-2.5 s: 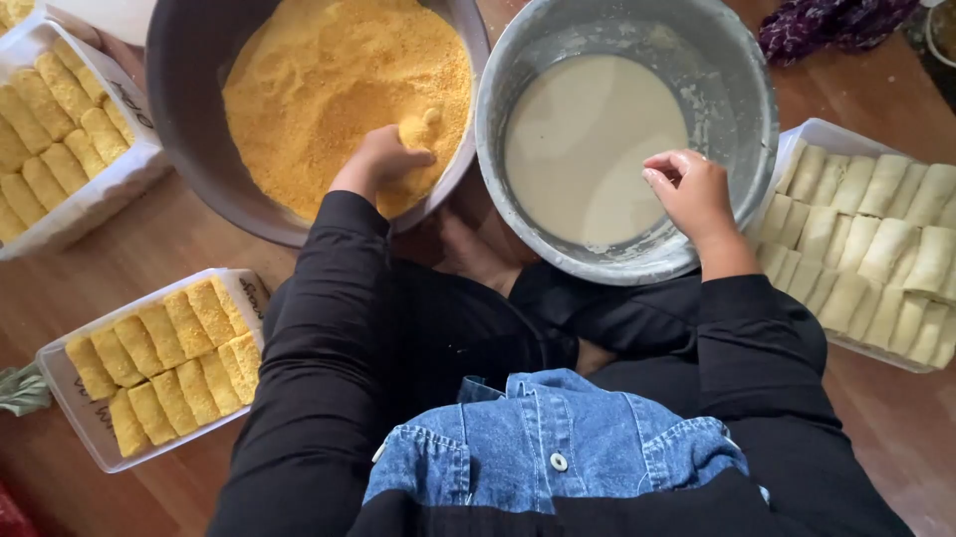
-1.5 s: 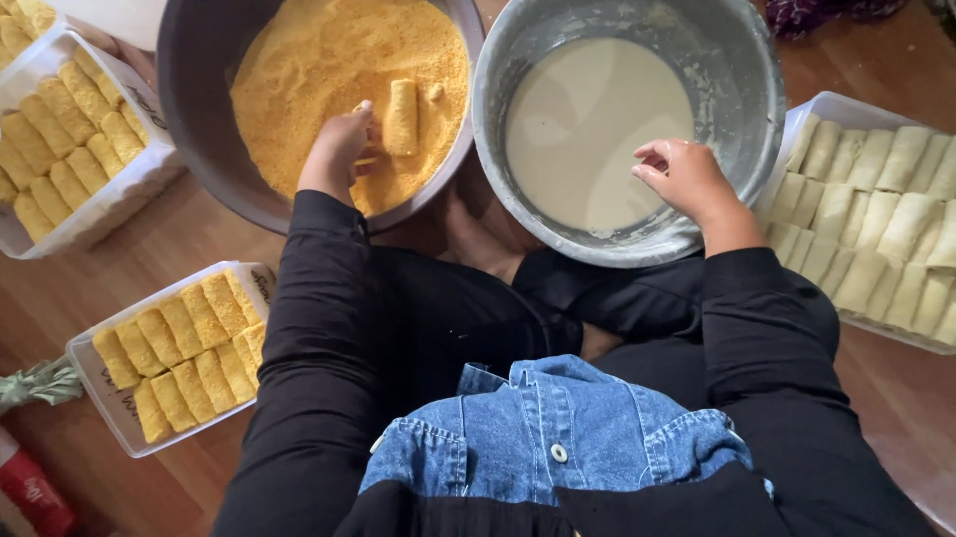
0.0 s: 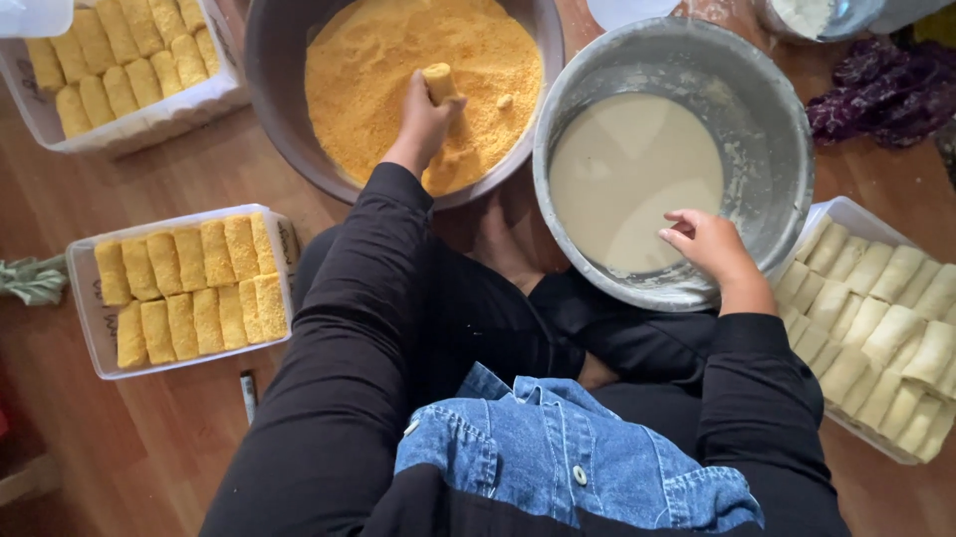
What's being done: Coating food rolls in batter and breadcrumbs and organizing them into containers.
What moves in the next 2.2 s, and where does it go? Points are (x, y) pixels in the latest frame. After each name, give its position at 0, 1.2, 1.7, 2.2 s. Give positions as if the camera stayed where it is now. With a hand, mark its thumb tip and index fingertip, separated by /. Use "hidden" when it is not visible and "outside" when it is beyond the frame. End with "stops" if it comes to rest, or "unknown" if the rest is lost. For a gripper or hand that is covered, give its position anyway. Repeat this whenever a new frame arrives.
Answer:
breaded food roll: (439, 85) (244, 208) (252, 213) (252, 213)
plastic container of breaded rolls: (182, 291) (182, 291) (182, 291) (189, 247)
left hand: (460, 100)/(443, 80) (261, 215)/(233, 198) (244, 221)/(212, 203) (201, 310)/(181, 295)
right hand: (669, 236)/(673, 219) (657, 220)/(661, 205) stops

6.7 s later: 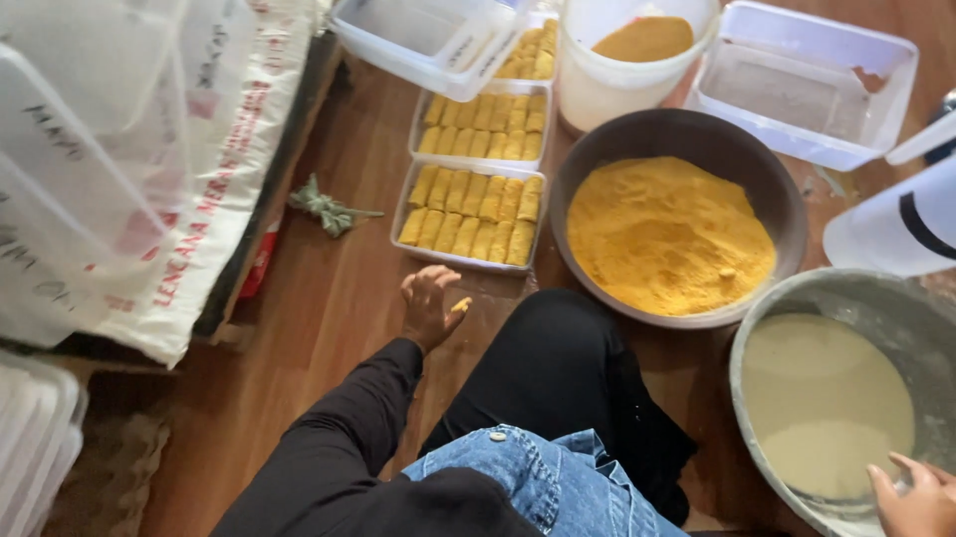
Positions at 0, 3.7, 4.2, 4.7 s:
clear container labeled ORI: (430, 48) hidden hidden (408, 56)
clear container labeled AYAM SAYUR: (430, 30) hidden hidden (405, 18)

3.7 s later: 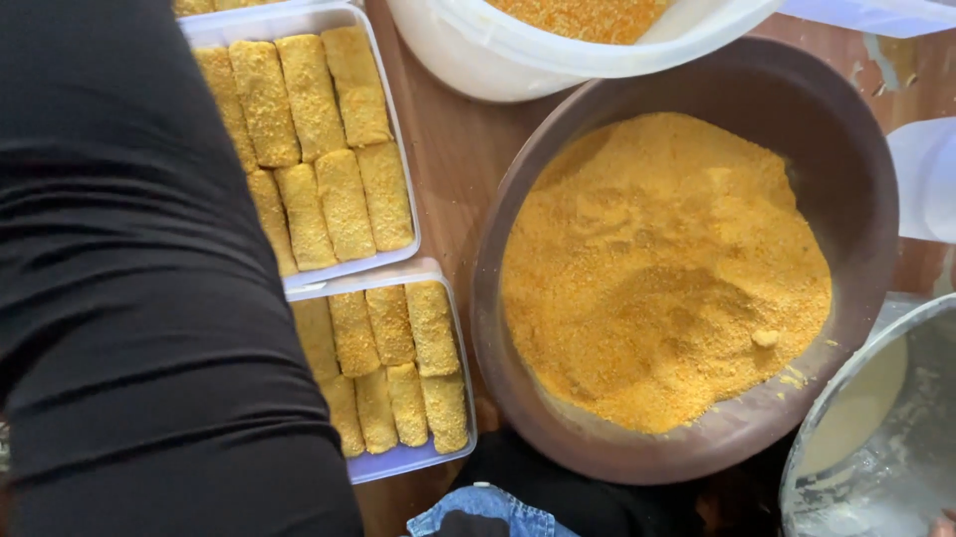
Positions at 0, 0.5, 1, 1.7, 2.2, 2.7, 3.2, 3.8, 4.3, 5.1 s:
clear container labeled ORI: hidden hidden (166, 242) (283, 274) hidden hidden hidden (412, 198) outside (399, 512)

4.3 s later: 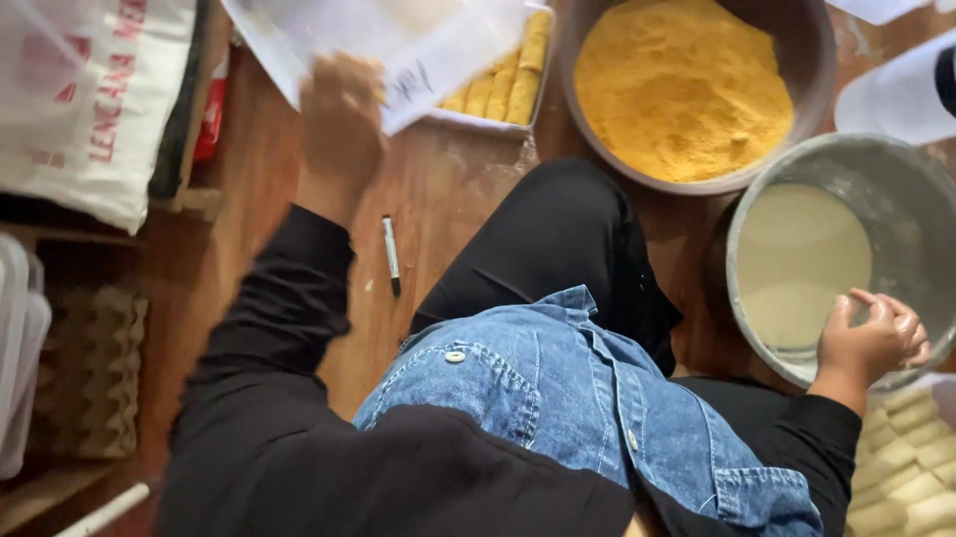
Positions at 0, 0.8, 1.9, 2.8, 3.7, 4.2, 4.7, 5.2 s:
clear container labeled ORI: (381, 37) (409, 90) (409, 90) (421, 56) (532, 98) (529, 95) stops
permanent marker: (391, 254) (391, 254) (571, 209) (675, 165) (668, 182) (691, 166) (698, 156) (719, 147)
left hand: (369, 90)/(378, 70) (305, 226)/(302, 229) (537, 257)/(520, 265) (441, 166)/(438, 149) (502, 187)/(497, 161) (499, 188)/(492, 161) (493, 190)/(487, 163) (492, 193)/(490, 167)
right hand: (846, 301)/(851, 300) (855, 361)/(857, 302) (592, 197)/(578, 188) (653, 166)/(671, 151) (652, 171)/(660, 164) (671, 155)/(682, 149) (677, 146)/(687, 138) (692, 140)/(710, 130)

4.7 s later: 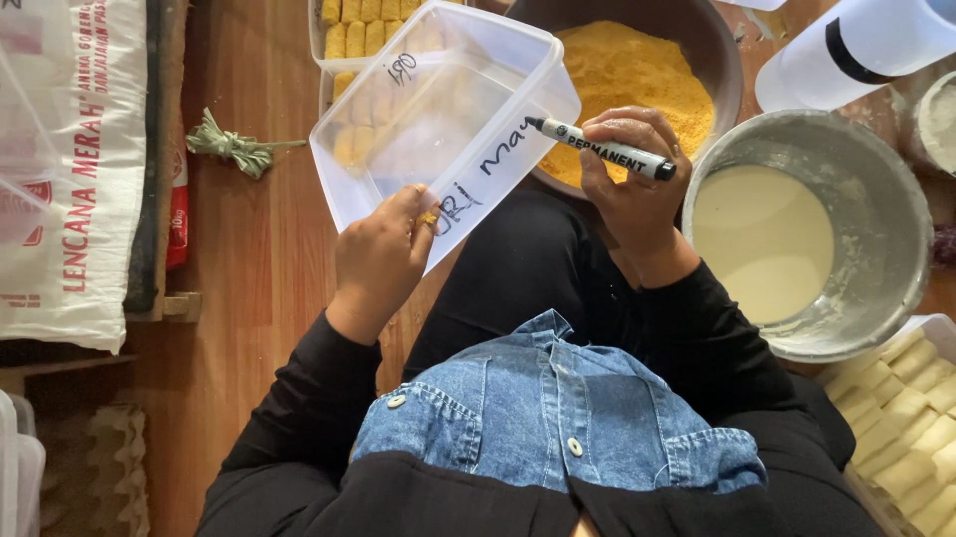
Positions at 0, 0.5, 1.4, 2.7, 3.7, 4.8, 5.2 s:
clear container labeled ORI: (444, 128) (443, 126) (366, 192) (312, 212) (371, 256) (362, 270) (355, 273)
permanent marker: (602, 148) (618, 135) (797, 162) (550, 204) (543, 202) (582, 176) (579, 158)
left hand: (431, 216)/(422, 193) (431, 219)/(426, 196) (274, 284)/(280, 278) (333, 303)/(349, 246) (370, 325)/(402, 278) stops
right hand: (578, 142)/(583, 134) (591, 134)/(604, 122) (778, 170)/(798, 149) (507, 231)/(516, 214) (511, 211)/(510, 216) (551, 193)/(560, 187) (544, 167)/(555, 160)

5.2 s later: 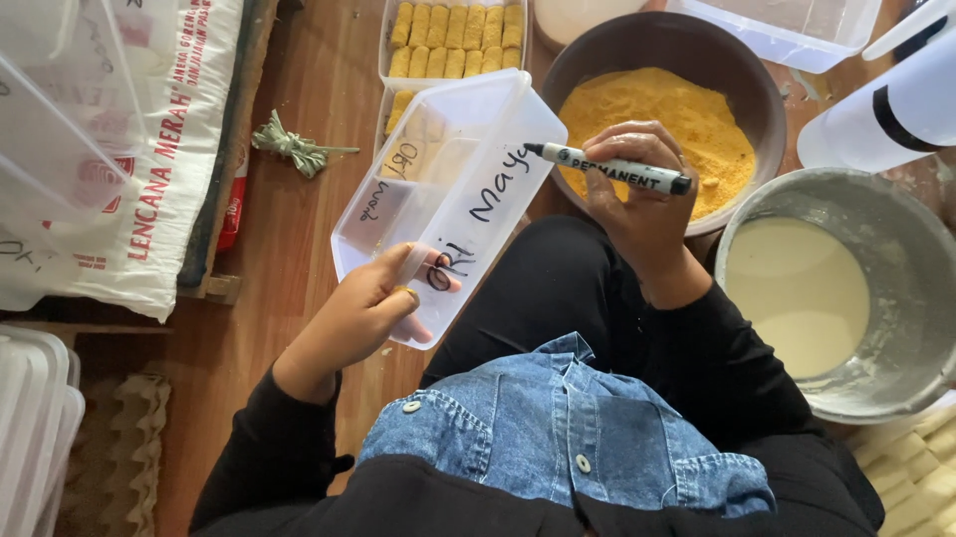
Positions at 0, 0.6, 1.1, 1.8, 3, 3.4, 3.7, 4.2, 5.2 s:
clear container labeled ORI: (444, 201) (330, 246) (369, 227) (358, 235) stops
permanent marker: (608, 169) (744, 184) (748, 196) (765, 198) (838, 257) (602, 216) (569, 216) (538, 247) (375, 346)
black marker cap: (352, 330) (352, 330) (352, 330) hidden (413, 284) (492, 227) (495, 226) hidden hidden
left hand: (412, 298)/(441, 257) (372, 315)/(382, 284) (441, 299)/(439, 270) (413, 371)/(398, 338) (441, 293)/(421, 269) (506, 234)/(490, 223) (512, 239)/(493, 227) (504, 273)/(511, 253) (356, 358)/(347, 362)
right hand: (581, 164)/(590, 158) (713, 186)/(742, 172) (727, 203)/(745, 187) (740, 200)/(757, 185) (850, 272)/(859, 263) (580, 228)/(605, 215) (562, 236)/(574, 210) (611, 204)/(577, 138) unknown

